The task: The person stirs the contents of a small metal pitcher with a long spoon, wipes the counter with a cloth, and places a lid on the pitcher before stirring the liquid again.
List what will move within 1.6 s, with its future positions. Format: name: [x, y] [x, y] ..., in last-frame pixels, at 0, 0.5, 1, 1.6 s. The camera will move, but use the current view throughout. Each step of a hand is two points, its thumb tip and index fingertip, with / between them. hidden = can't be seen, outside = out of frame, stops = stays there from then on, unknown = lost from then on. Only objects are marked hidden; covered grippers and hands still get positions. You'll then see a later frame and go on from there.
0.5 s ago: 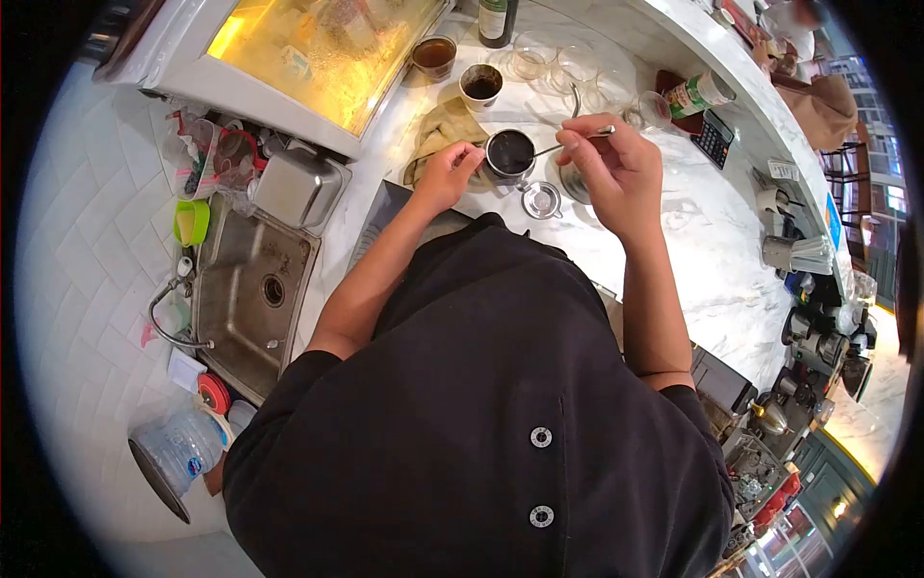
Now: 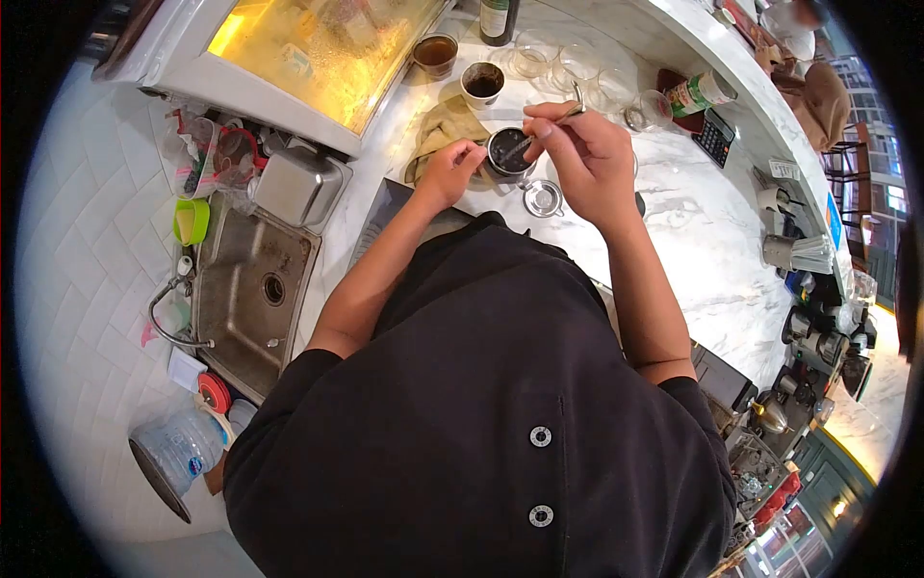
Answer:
long metal spoon: [540, 134] [574, 132] [546, 113] [555, 141]
right hand: [541, 128]/[528, 116] [579, 123]/[579, 111] [556, 106]/[555, 92] [556, 127]/[558, 109]

